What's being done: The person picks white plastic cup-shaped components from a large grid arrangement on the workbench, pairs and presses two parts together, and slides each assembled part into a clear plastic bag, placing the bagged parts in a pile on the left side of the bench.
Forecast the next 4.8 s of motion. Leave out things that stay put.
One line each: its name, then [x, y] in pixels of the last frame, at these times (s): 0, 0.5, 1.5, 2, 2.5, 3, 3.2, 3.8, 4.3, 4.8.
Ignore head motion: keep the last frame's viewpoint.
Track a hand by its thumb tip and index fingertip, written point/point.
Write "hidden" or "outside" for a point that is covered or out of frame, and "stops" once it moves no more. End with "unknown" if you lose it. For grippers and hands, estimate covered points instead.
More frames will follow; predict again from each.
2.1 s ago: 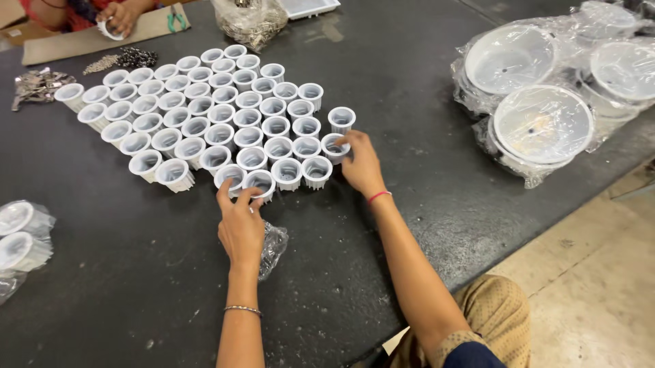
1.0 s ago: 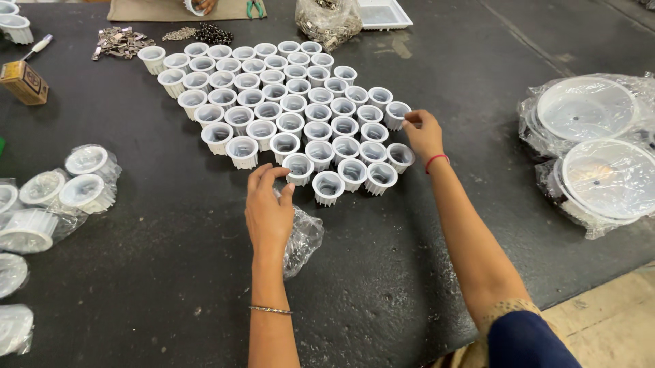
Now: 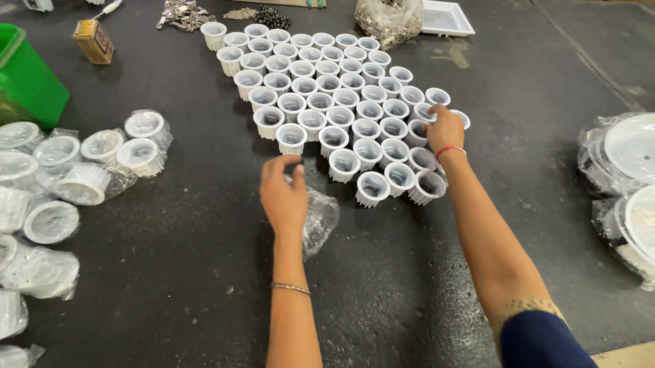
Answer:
right hand: [423, 125]/[430, 112] [408, 106]/[413, 102] [360, 125]/[366, 101] [362, 127]/[370, 110] [366, 126]/[367, 117] [375, 109]/[376, 100] [377, 112]/[373, 99] [374, 132]/[374, 124] [414, 110]/[414, 106] [386, 116]/[395, 114]

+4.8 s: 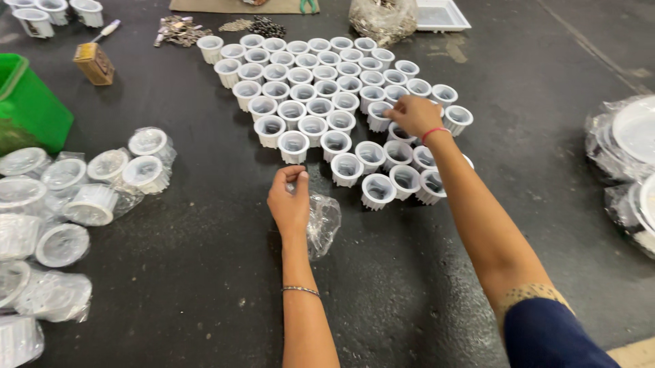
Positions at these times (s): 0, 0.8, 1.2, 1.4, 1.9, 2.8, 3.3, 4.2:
clear plastic bag: [322, 224] [319, 224] [318, 225] [318, 226] [320, 227] [311, 226] stops
white ribbed plastic cup: [457, 120] [461, 116] [462, 114] [458, 110] [453, 105] [444, 97] stops
white ribbed plastic cup: [467, 163] [467, 163] [467, 163] [467, 163] [467, 163] hidden hidden [472, 101]
white ribbed plastic cup: [432, 186] [432, 186] [432, 186] [432, 186] [432, 186] [433, 184] [465, 137] [472, 119]
white ribbed plastic cup: [424, 158] [424, 158] [424, 158] [424, 158] [424, 158] [426, 157] [450, 119] [450, 116]
white ribbed plastic cup: [428, 133] [428, 133] [428, 131] [428, 127] [427, 117] stops
right hand: [386, 115]/[396, 113] [430, 122]/[436, 107] [427, 129]/[427, 113] [426, 117]/[425, 105] [424, 107]/[428, 87] [434, 174]/[426, 161] [460, 125]/[449, 115] [460, 121]/[471, 93]

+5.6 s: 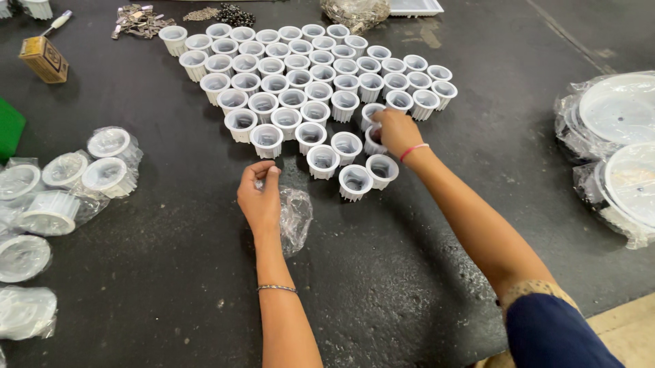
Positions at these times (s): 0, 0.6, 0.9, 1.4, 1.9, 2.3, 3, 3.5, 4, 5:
clear plastic bag: [295, 219] [292, 219] [292, 219] [288, 219] [288, 220] [287, 220] [301, 220] [323, 228] [316, 226] [315, 226]
white ribbed plastic cup: [382, 171] [382, 171] [382, 171] [377, 170] [413, 152] [438, 137] [448, 133] stops
white ribbed plastic cup: [354, 182] [354, 182] [354, 182] [354, 182] [354, 182] [354, 182] [352, 182] [357, 178] [385, 153] [380, 159]
white ribbed plastic cup: [346, 147] [346, 147] [346, 147] [345, 147] [397, 136] [419, 121] stops
white ribbed plastic cup: [376, 139] [400, 134] [447, 113] stops
white ribbed plastic cup: [372, 116] [371, 102] stops
left hand: [275, 169]/[271, 164] [272, 169]/[269, 165] [272, 169]/[270, 165] [270, 169]/[267, 165] [270, 170]/[267, 165] [269, 170]/[266, 166] [291, 173]/[277, 152] [327, 177]/[313, 177] [301, 164]/[332, 170] [303, 163]/[332, 170]
right hand: [378, 133]/[373, 121] [404, 125]/[411, 115] [460, 108]/[467, 104] [385, 170]/[355, 143] [420, 146]/[404, 134] [450, 127]/[451, 119] [355, 203]/[355, 177] [356, 192]/[360, 180] [406, 145]/[374, 148] [399, 151]/[370, 153]

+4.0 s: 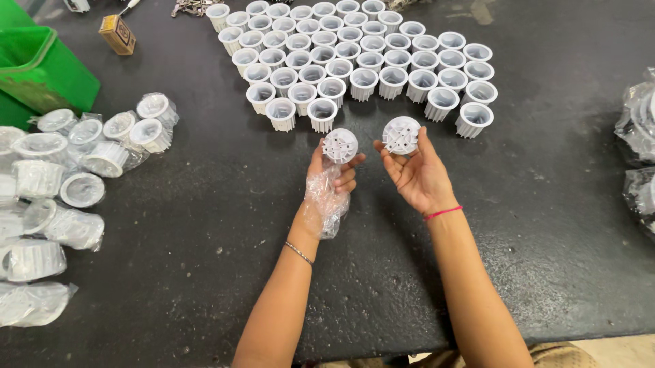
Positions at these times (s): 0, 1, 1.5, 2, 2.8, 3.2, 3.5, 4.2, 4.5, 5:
clear plastic bag: [326, 201] [325, 201] [330, 201] [354, 208] [352, 211] [343, 205] [326, 201] [296, 191] stops
white ribbed plastic cup: [401, 136] [402, 143] [403, 141] [398, 145] [398, 144] [401, 141] [420, 120] [388, 99] stops
white ribbed plastic cup: [340, 146] [340, 145] [348, 147] [361, 150] [360, 152] [367, 148] [387, 118] [364, 84] stops
white ribbed plastic cup: [321, 114] [321, 114] [321, 114] [321, 114] [321, 114] [321, 114] [321, 114] [321, 114] [324, 127] [328, 146]
white ribbed plastic cup: [280, 114] [280, 114] [280, 114] [280, 114] [280, 114] [280, 114] [280, 114] [280, 114] [280, 114] [309, 128]
left hand: [319, 140]/[348, 149] [320, 139]/[348, 149] [329, 139]/[351, 148] [369, 168]/[344, 123] [357, 166]/[339, 126] [341, 155]/[323, 123] [317, 146]/[294, 114] [270, 142]/[257, 126] [269, 141]/[259, 129] [275, 142]/[268, 132]
right hand: [425, 129]/[393, 130] [424, 136]/[394, 136] [426, 132]/[396, 137] [390, 159]/[403, 153] [391, 166]/[383, 145] [378, 165]/[375, 152] [401, 129]/[396, 117] [366, 114]/[355, 99] [323, 123]/[311, 96] [337, 129]/[339, 125]

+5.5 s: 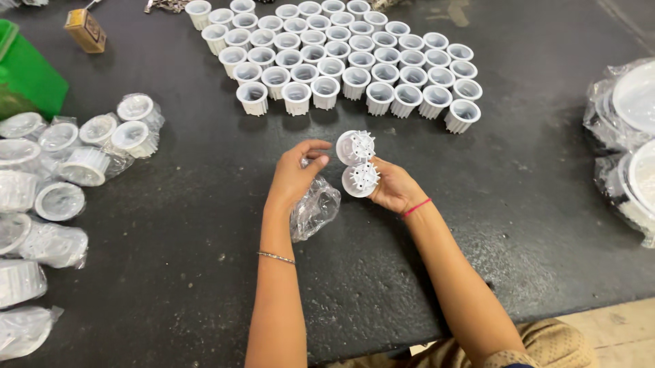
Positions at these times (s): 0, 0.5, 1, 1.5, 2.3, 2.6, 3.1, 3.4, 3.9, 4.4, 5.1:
clear plastic bag: [315, 209] [317, 213] [319, 216] [323, 218] [327, 214] [335, 218] [345, 221] [347, 223] [339, 223] [335, 219] [337, 217]
white ribbed plastic cup: [360, 179] [361, 179] [359, 179] [369, 173] [377, 163] [377, 162] [378, 162] [385, 163] [396, 167] [373, 170] [376, 171]
white ribbed plastic cup: [355, 147] [358, 147] [358, 148] [372, 139] [381, 130] [381, 129] [384, 129] [400, 133] [417, 137] [379, 138] [372, 138]
left hand: [327, 160]/[328, 145] [334, 164]/[336, 148] [338, 168]/[338, 157] [352, 174]/[353, 168] [349, 160]/[352, 153] [365, 167]/[352, 152] [373, 173]/[356, 153] [373, 179]/[366, 162] [374, 172]/[370, 167] [362, 159]/[369, 166] [361, 162]/[370, 170]
right hand: [370, 155]/[356, 152] [367, 157]/[353, 156] [365, 158]/[352, 159] [373, 151]/[357, 151] [383, 137]/[368, 130] [382, 138]/[371, 129] [384, 141]/[368, 137] [392, 143]/[374, 139] [406, 134]/[392, 134] [388, 135]/[363, 133] [387, 130]/[365, 132]

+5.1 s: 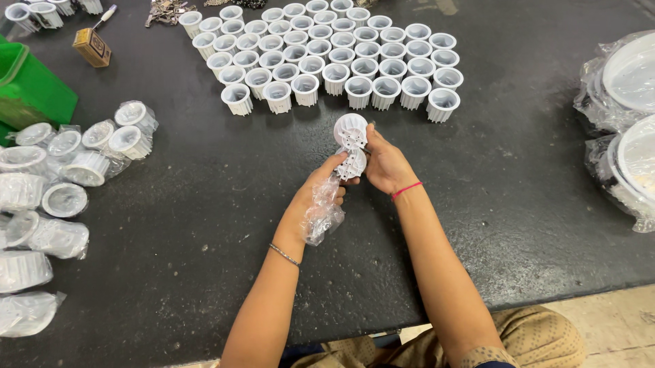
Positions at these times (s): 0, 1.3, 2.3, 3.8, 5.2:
clear plastic bag: [322, 211] [312, 199] [322, 198] [320, 205] [327, 204]
white ribbed plastic cup: [350, 164] [316, 142] [314, 140] [313, 150] [329, 155]
white ribbed plastic cup: [351, 132] [365, 126] [348, 132] [336, 150] [335, 133]
left hand: [342, 155]/[354, 163] [322, 144]/[315, 136] [326, 154]/[307, 124] [314, 166]/[319, 133] [343, 166]/[330, 133]
right hand: [373, 124]/[352, 127] [365, 134]/[382, 116] [342, 154]/[351, 113] [336, 168]/[328, 137] [335, 159]/[341, 117]

